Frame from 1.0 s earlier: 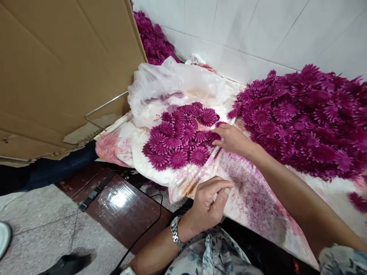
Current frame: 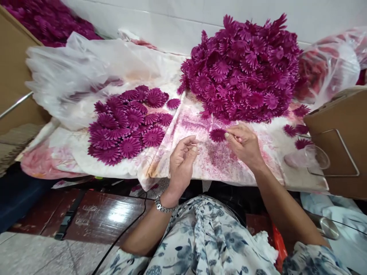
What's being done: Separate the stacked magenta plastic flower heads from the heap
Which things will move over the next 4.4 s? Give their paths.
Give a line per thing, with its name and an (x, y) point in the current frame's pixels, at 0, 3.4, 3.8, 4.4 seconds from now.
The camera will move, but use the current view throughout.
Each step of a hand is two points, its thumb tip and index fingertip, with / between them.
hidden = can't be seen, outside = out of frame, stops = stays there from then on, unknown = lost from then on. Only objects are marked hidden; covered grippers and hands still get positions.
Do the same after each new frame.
stack of magenta plastic flower heads: (218, 135) (217, 158) (214, 163) (206, 140)
right hand: (228, 133)/(224, 134) (227, 146)/(217, 116) (229, 145)/(219, 115) (215, 135)/(213, 122)

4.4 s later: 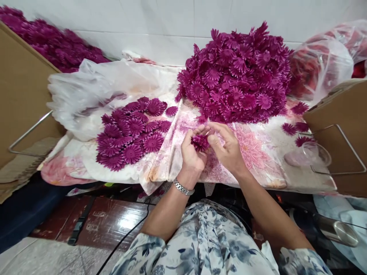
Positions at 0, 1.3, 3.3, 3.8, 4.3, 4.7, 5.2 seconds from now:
stack of magenta plastic flower heads: (200, 143) hidden hidden hidden hidden hidden (225, 143)
right hand: (206, 137)/(204, 126) (210, 135)/(203, 117) (205, 151)/(210, 110) (198, 145)/(203, 108) (200, 148)/(197, 117) (210, 138)/(203, 117) (236, 151)/(231, 141)

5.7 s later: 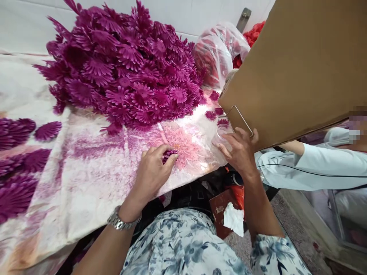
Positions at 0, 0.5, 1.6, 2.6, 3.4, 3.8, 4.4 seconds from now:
stack of magenta plastic flower heads: (169, 156) (171, 150) (147, 169) (168, 153) hidden hidden (103, 183)
left hand: (177, 155)/(176, 154) (176, 150)/(174, 141) (89, 151)/(119, 123) (120, 159)/(131, 157) (128, 156)/(132, 143) unknown
right hand: (219, 144)/(221, 137) (215, 143)/(217, 139) (68, 207)/(74, 136) (173, 150)/(172, 153) (117, 165)/(110, 138) (76, 181)/(69, 137) (110, 156)/(97, 129)

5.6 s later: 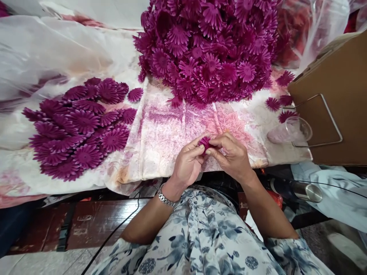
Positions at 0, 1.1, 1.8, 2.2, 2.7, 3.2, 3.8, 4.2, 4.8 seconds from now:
stack of magenta plastic flower heads: (205, 144) (199, 146) (197, 143) (200, 145) (202, 143) (204, 141) (204, 139) (208, 144) (201, 144)
magenta plastic flower head: hidden (216, 129) (236, 115) (236, 115) (236, 115) (236, 115) (236, 115) (236, 115) hidden
magenta plastic flower head: hidden hidden hidden hidden (220, 127) (237, 125) stops
magenta plastic flower head: hidden hidden hidden hidden hidden hidden hidden (214, 135) (230, 118)
left hand: (207, 146)/(211, 134) (205, 147)/(201, 133) (203, 144)/(202, 138) (210, 153)/(209, 146) (204, 143)/(205, 142) (208, 143)/(210, 144) (204, 137)/(208, 136) (205, 142)/(209, 138) (203, 141)/(206, 142)
right hand: (208, 149)/(208, 146) (221, 128)/(220, 131) (204, 147)/(203, 142) (207, 148)/(205, 148) (228, 128)/(226, 130) (204, 144)/(204, 147) (217, 138)/(217, 131) (222, 131)/(220, 133) (207, 139)/(205, 141)

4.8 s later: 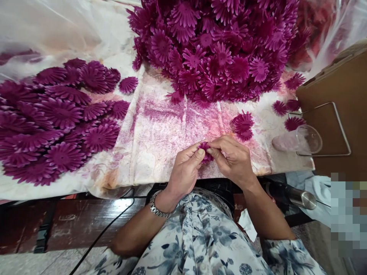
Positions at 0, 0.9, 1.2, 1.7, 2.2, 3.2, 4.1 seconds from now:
stack of magenta plastic flower heads: (205, 151) (197, 146) (196, 143) (194, 146) (197, 150) (191, 147) (193, 146)
magenta plastic flower head: hidden (227, 124) (214, 126) stops
left hand: (208, 148)/(211, 148) (200, 144)/(201, 137) (200, 144)/(204, 139) (193, 144)/(196, 135) stops
right hand: (212, 144)/(209, 147) (230, 126)/(227, 121) (200, 146)/(201, 145) (229, 120)/(230, 114) (209, 138)/(205, 143) (216, 131)/(217, 121) (192, 149)/(196, 152)

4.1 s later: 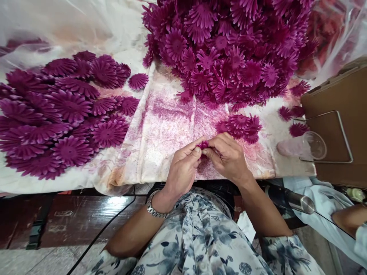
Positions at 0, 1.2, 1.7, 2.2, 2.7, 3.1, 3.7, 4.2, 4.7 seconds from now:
stack of magenta plastic flower heads: (204, 147) (197, 147) (203, 150) (204, 150) (202, 155) (196, 154) (198, 161) (193, 155) (194, 164)
magenta plastic flower head: hidden hidden hidden hidden hidden hidden (222, 127) (237, 124) hidden
left hand: (206, 147)/(208, 138) (197, 142)/(199, 136) (204, 147)/(206, 140) (204, 148)/(202, 150) (209, 155)/(205, 155) (197, 147)/(193, 157) (207, 160)/(203, 159) (203, 151)/(194, 163) (202, 152)/(199, 160)
right hand: (203, 149)/(205, 153) (233, 126)/(242, 108) (207, 148)/(203, 151) (201, 154)/(203, 143) (206, 151)/(208, 152) (207, 155)/(207, 146) (229, 131)/(227, 126) (201, 160)/(202, 153) (238, 127)/(242, 118)

